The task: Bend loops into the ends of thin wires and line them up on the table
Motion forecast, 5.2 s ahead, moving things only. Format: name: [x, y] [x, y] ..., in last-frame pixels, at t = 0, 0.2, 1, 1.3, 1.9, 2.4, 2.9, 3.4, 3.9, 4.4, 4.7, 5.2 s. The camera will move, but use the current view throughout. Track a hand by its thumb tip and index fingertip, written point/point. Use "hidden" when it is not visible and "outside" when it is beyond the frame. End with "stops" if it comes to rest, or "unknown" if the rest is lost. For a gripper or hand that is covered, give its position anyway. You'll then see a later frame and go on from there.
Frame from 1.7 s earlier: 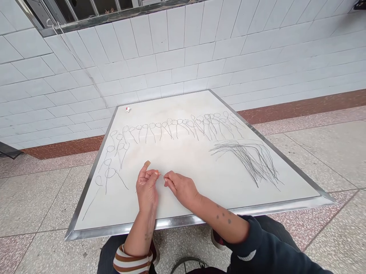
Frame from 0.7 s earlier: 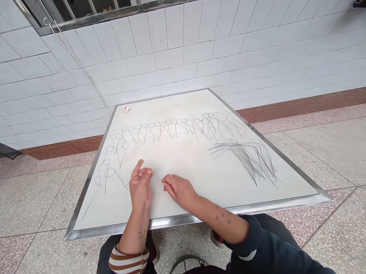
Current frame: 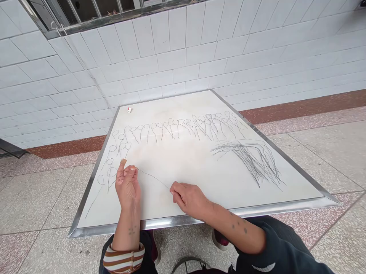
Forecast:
thin dark wire: [154, 177] [157, 179] [184, 167] [208, 151] [230, 146] hidden hidden hidden hidden hidden hidden hidden
thin dark wire: [113, 172] [113, 172] [113, 172] [113, 172] [113, 172] [114, 172] [116, 172] [163, 172] [164, 174] [166, 170] [166, 171] [171, 179]
left hand: [134, 168]/[124, 160] [140, 168]/[132, 157] [159, 168]/[157, 159] [161, 169]/[159, 161] [165, 170]/[164, 163] [132, 179]/[121, 167] [122, 187]/[113, 174] [162, 188]/[157, 170] [163, 178]/[154, 164] [163, 173]/[158, 164] [161, 173]/[157, 163] [165, 174]/[160, 162]
right hand: [176, 193]/[174, 196] [180, 182]/[178, 185] [187, 171]/[186, 173] [213, 158]/[210, 160] [234, 150]/[230, 148] [203, 162]/[201, 163] [195, 162]/[193, 164] [174, 171]/[173, 172] [175, 173]/[173, 174] [168, 171]/[171, 172] [168, 174]/[168, 170] [173, 169]/[170, 171]

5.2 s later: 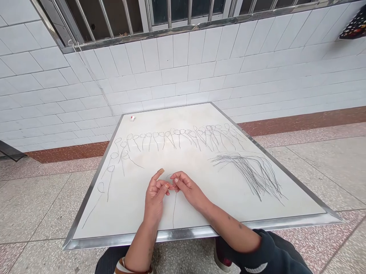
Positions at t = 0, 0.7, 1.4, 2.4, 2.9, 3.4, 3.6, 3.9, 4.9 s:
thin dark wire: [174, 189] [175, 192] [186, 189] [184, 193] [182, 185] [183, 195] [183, 195] [184, 195] [173, 184]
left hand: [167, 183]/[163, 170] [169, 185]/[162, 170] [172, 195]/[171, 179] [172, 188]/[169, 176] [173, 195]/[172, 178] [172, 191]/[170, 176] [171, 190]/[168, 175] [171, 192]/[170, 176] [167, 186]/[164, 173]
right hand: [175, 178]/[172, 180] [179, 178]/[178, 186] [177, 185]/[177, 190] [175, 184]/[176, 189] [178, 183]/[179, 188] [174, 187]/[173, 191] [174, 188]/[173, 189] [174, 190]/[174, 196] [178, 188]/[171, 188]

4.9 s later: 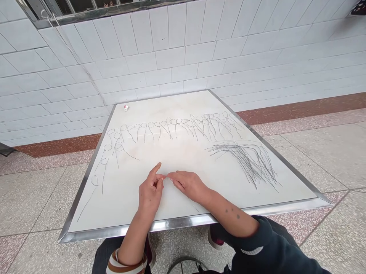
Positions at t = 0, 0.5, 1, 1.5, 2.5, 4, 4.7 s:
thin dark wire: [168, 177] [166, 178] [165, 178] [164, 179] [153, 172] [170, 174] [204, 144]
left hand: [162, 178]/[159, 165] [162, 178]/[157, 163] [160, 177]/[156, 165] [159, 177]/[156, 165] [134, 171]/[127, 159] [160, 179]/[162, 165] [148, 174]/[146, 163]
right hand: [174, 179]/[167, 179] [170, 181]/[168, 180] [171, 182]/[170, 184] [171, 182]/[173, 186] [189, 178]/[191, 183] [173, 174]/[172, 176] [210, 146]/[206, 148]

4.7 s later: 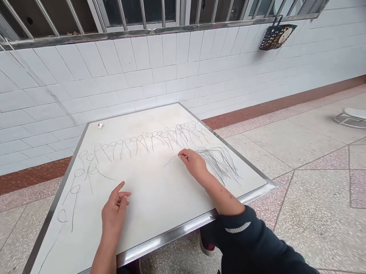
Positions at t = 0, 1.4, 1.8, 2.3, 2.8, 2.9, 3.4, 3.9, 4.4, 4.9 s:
thin dark wire: [93, 169] [91, 173] [120, 182] [146, 196] [142, 197] [143, 195] [148, 182] [134, 182] [137, 180] [141, 180]
left hand: [126, 196]/[124, 183] [115, 193]/[119, 177] [126, 208]/[130, 192] [163, 227]/[166, 210] [137, 205]/[124, 195] [139, 198]/[126, 189] [144, 182]/[143, 174] [127, 180]/[127, 171] [131, 174]/[134, 165] [134, 177]/[133, 164]
right hand: [183, 156]/[180, 158] [161, 182]/[156, 184] [159, 183]/[156, 186] [152, 190]/[151, 191] [154, 194]/[153, 195] [154, 193]/[153, 194] [156, 185]/[152, 182] [142, 182]/[136, 175] [143, 180]/[139, 169] [143, 168]/[140, 173]

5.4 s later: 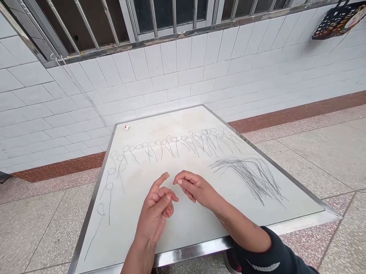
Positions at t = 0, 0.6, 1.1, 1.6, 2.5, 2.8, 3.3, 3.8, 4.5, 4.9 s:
thin dark wire: [180, 185] [181, 183] [188, 167] [174, 188] [172, 188] [171, 191] [171, 190] [169, 190] [167, 195] [161, 195]
left hand: [170, 191]/[167, 175] [168, 196]/[168, 180] [155, 191]/[149, 175] [167, 192]/[165, 176] [163, 193]/[158, 175] [163, 192]/[159, 176] [165, 190]/[160, 175] [161, 189]/[156, 174] [164, 191]/[159, 178] [155, 188]/[150, 177]
right hand: [179, 179]/[175, 185] [179, 178]/[176, 185] [186, 167]/[183, 172] [173, 185]/[170, 191] [174, 188]/[171, 189] [174, 190]/[168, 187] [175, 190]/[171, 193] [173, 194]/[171, 194] [172, 198]/[168, 201] [170, 200]/[167, 202]

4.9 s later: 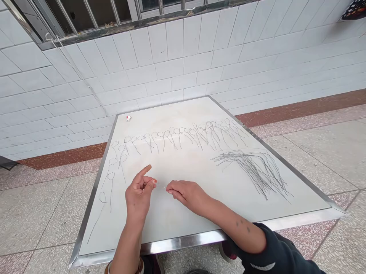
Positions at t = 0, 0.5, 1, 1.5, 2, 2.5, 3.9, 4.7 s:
thin dark wire: [162, 186] [160, 180] [159, 180] [177, 162] [222, 150] [248, 152] hidden hidden
thin dark wire: [112, 182] [112, 182] [112, 182] [112, 182] [112, 182] [112, 182] [112, 180] [172, 180]
left hand: [156, 179]/[151, 168] [139, 177]/[131, 165] [144, 175]/[138, 165] [153, 173]/[149, 163] [158, 171]/[155, 164] [157, 172]/[153, 164] [112, 191]/[108, 178] [168, 192]/[166, 176]
right hand: [171, 191]/[168, 193] [184, 183]/[181, 189] [174, 188]/[171, 185] [190, 173]/[188, 178] [230, 165]/[229, 169] [252, 160]/[253, 163] [187, 181]/[190, 186] [176, 172]/[177, 174]

